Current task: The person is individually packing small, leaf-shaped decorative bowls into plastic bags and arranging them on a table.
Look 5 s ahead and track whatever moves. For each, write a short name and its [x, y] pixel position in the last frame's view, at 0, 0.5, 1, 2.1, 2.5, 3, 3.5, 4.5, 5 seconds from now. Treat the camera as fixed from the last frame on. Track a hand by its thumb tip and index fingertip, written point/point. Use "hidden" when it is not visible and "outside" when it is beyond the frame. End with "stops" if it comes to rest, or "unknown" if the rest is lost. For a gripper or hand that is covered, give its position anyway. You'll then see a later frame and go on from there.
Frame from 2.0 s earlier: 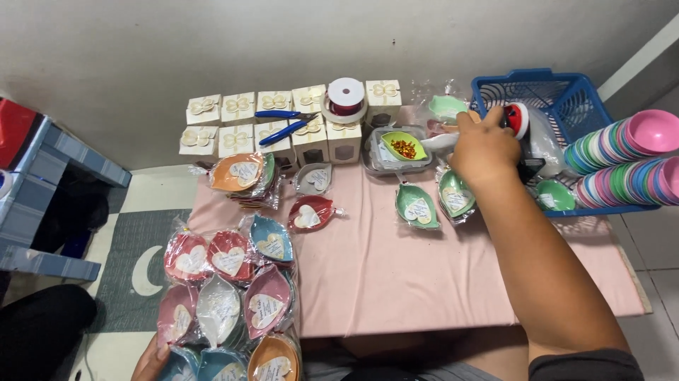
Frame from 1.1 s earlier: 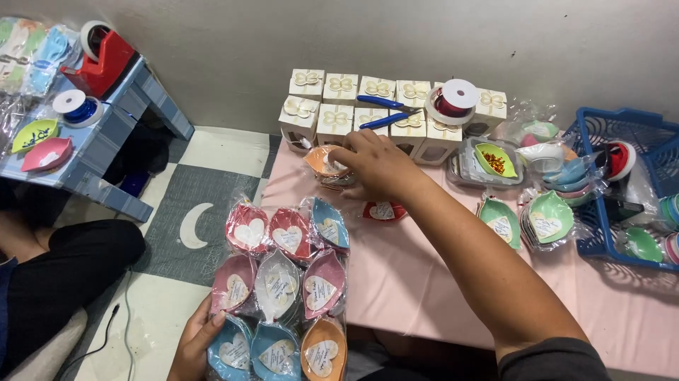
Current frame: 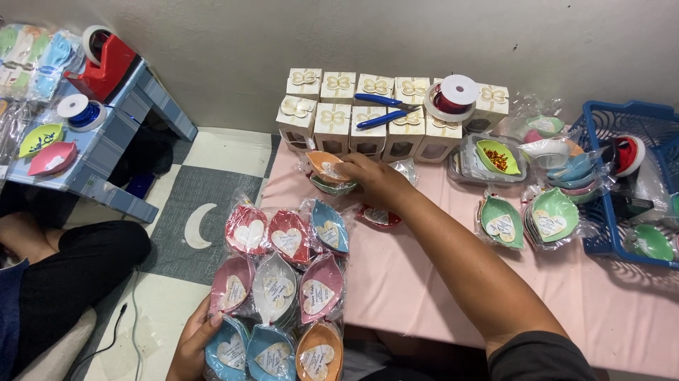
large plastic pack of leaf bowls: [278, 291] [279, 292] [279, 291] [279, 275] [286, 227] [274, 224] stops
stack of multicolored wrapped leaf bowls: [333, 176] [332, 170] [332, 180] [389, 181] [474, 265] [474, 293] [490, 291] [423, 196] [417, 196]
wrapped orange leaf bowl: [329, 166] [333, 162] [329, 188] [385, 189] [477, 276] [475, 308] [498, 305] [436, 198] [430, 253]
wrapped green leaf bowl: hidden hidden hidden hidden hidden hidden hidden [422, 201] [424, 214]
left hand: [221, 317]/[230, 287] [220, 319]/[229, 289] [221, 316]/[231, 288] [219, 300]/[232, 267] [242, 246]/[247, 220] [253, 260]/[244, 235] [440, 275]/[450, 244] [439, 263]/[426, 223] [439, 263]/[431, 220]
right hand: [352, 198]/[337, 170] [343, 188]/[341, 168] [331, 205]/[326, 155] [392, 206]/[399, 153] [484, 294]/[492, 244] [495, 328]/[508, 275] [519, 319]/[528, 268] [438, 206]/[458, 186] [482, 256]/[487, 228]

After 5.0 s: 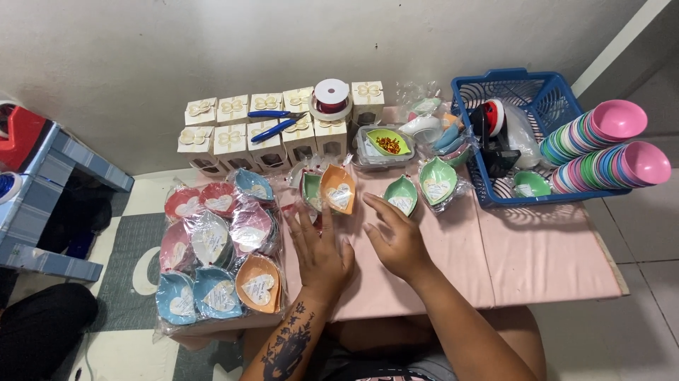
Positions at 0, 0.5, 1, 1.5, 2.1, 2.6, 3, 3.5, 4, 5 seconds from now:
bundle of clear plastic bags: [417, 93] [417, 93] [417, 93] [408, 91] [414, 108] [418, 108] [425, 103] [426, 107] [431, 98] [387, 149]
left hand: [346, 241]/[325, 204] [371, 246]/[359, 211] [426, 186]/[424, 159] [427, 187]/[420, 158] [424, 189]/[417, 158] [424, 188]/[417, 159] [424, 187]/[416, 159] [423, 188]/[415, 159] [422, 188]/[414, 160] [382, 184]/[392, 175]
right hand: [368, 224]/[365, 199] [447, 214]/[450, 195] [460, 111]/[452, 97] [409, 74]/[391, 72] [429, 102]/[410, 96] [429, 101]/[418, 103] [431, 98]/[417, 89] [436, 96]/[427, 98] [448, 72]/[428, 72] [420, 166]/[412, 158]

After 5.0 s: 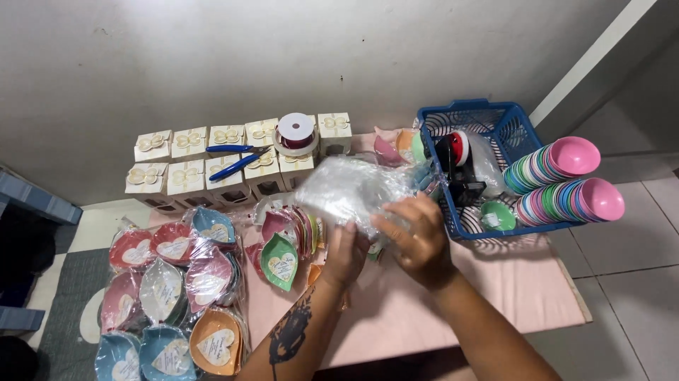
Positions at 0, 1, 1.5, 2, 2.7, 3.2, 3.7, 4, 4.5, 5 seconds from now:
bundle of clear plastic bags: [350, 194] [372, 192] [372, 196] [364, 187] [369, 187] [390, 215] [403, 242] [400, 242] [355, 186] [322, 176]
long clear plastic bag: hidden hidden hidden hidden [398, 231] [456, 171] [480, 142] [482, 126] [504, 183] [482, 307]
left hand: [346, 229]/[357, 218] [359, 214]/[363, 196] [353, 218]/[360, 201] [328, 216]/[356, 216] [344, 209]/[366, 197] [354, 219]/[365, 222] [363, 228]/[371, 232] [373, 224]/[382, 231] [355, 208]/[358, 196] [326, 219]/[333, 187]
right hand: [382, 219]/[372, 213] [447, 214]/[441, 214] [414, 233]/[413, 233] [366, 261]/[350, 236] [400, 227]/[430, 199] [489, 146]/[488, 132] [444, 176]/[464, 130] [459, 152]/[458, 165] [519, 206]/[512, 200] [519, 321]/[525, 319]

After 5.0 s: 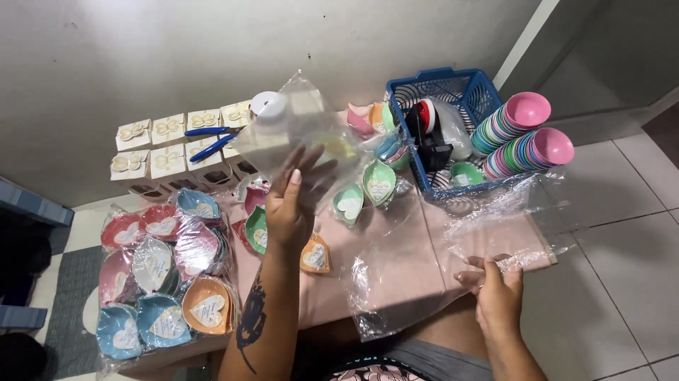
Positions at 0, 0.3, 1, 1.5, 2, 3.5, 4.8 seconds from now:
bundle of clear plastic bags: [292, 138] [271, 135] [375, 39] [358, 90] [350, 87] [342, 116] [342, 116]
long clear plastic bag: [456, 254] [428, 263] [420, 254] [414, 253] [414, 256] [415, 300] [380, 302]
left hand: [298, 175]/[302, 146] [285, 174]/[283, 145] [351, 65]/[359, 32] [362, 113]/[356, 72] [366, 115]/[359, 81] [299, 320]/[284, 291] [274, 308]/[283, 310]
right hand: [489, 261]/[495, 260] [454, 271]/[445, 275] [442, 271]/[438, 300] [439, 275]/[437, 297] [440, 278]/[434, 299] [468, 287]/[443, 255] [463, 256]/[471, 242]

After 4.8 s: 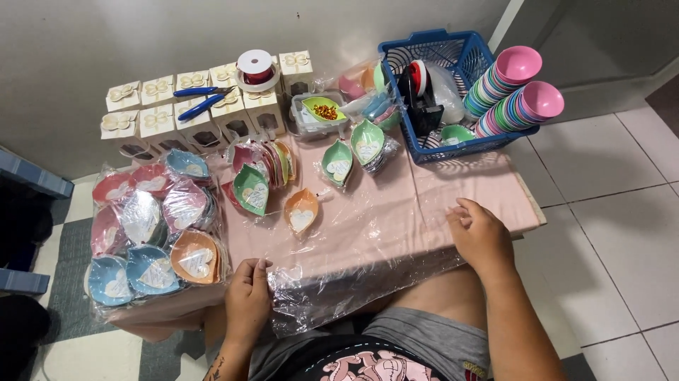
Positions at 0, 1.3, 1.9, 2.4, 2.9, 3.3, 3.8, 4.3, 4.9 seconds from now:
long clear plastic bag: [366, 259] [367, 253] [370, 257] [370, 269] [378, 286] [384, 284] [370, 282] stops
left hand: [263, 265]/[272, 267] [262, 262]/[272, 265] [260, 262]/[268, 260] [259, 265]/[269, 264] [260, 264]/[271, 264] [260, 262]/[275, 260] [259, 263]/[271, 255] stops
right hand: [449, 216]/[458, 203] [457, 210]/[463, 194] [487, 215]/[482, 225] [484, 245]/[438, 239] [401, 287]/[373, 271] [334, 298]/[306, 277] [314, 314]/[271, 287] [287, 283]/[260, 271] [285, 299]/[261, 279]

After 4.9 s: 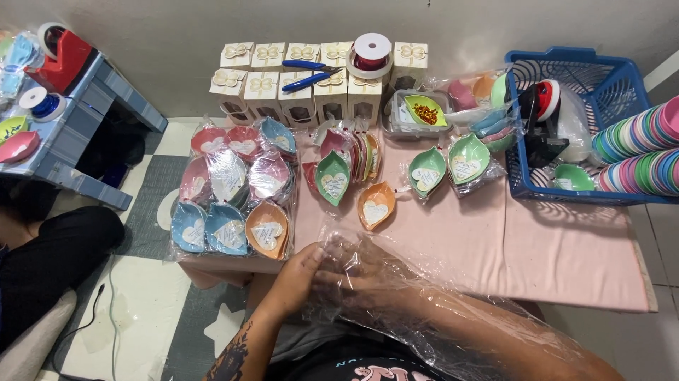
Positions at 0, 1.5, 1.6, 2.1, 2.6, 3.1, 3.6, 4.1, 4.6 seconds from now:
wrapped orange leaf bowl: [376, 205] [376, 205] [376, 205] [367, 210] [361, 183] [332, 199] [365, 187] [513, 205] [603, 306]
wrapped green leaf bowl: [332, 178] [332, 178] [332, 178] [332, 178] [332, 178] [349, 191] [365, 204] [390, 211] [390, 211]
long clear plastic bag: [430, 312] [442, 293] [441, 291] [409, 281] [407, 284] [395, 275] [410, 282] [442, 294] [450, 291]
left hand: [319, 254]/[335, 249] [323, 254]/[334, 253] [323, 255]/[335, 253] [321, 255]/[334, 253] [320, 257]/[331, 253] [319, 256]/[332, 253] [321, 255]/[331, 252] [333, 255]/[333, 241] [343, 245]/[337, 229]
right hand: [335, 298]/[320, 272] [611, 211]/[589, 202] [536, 207]/[513, 196] [374, 224]/[355, 186] [373, 180]/[346, 158] [336, 184]/[317, 174] [379, 199]/[370, 158] [500, 230]/[527, 177] [595, 328]/[613, 291]

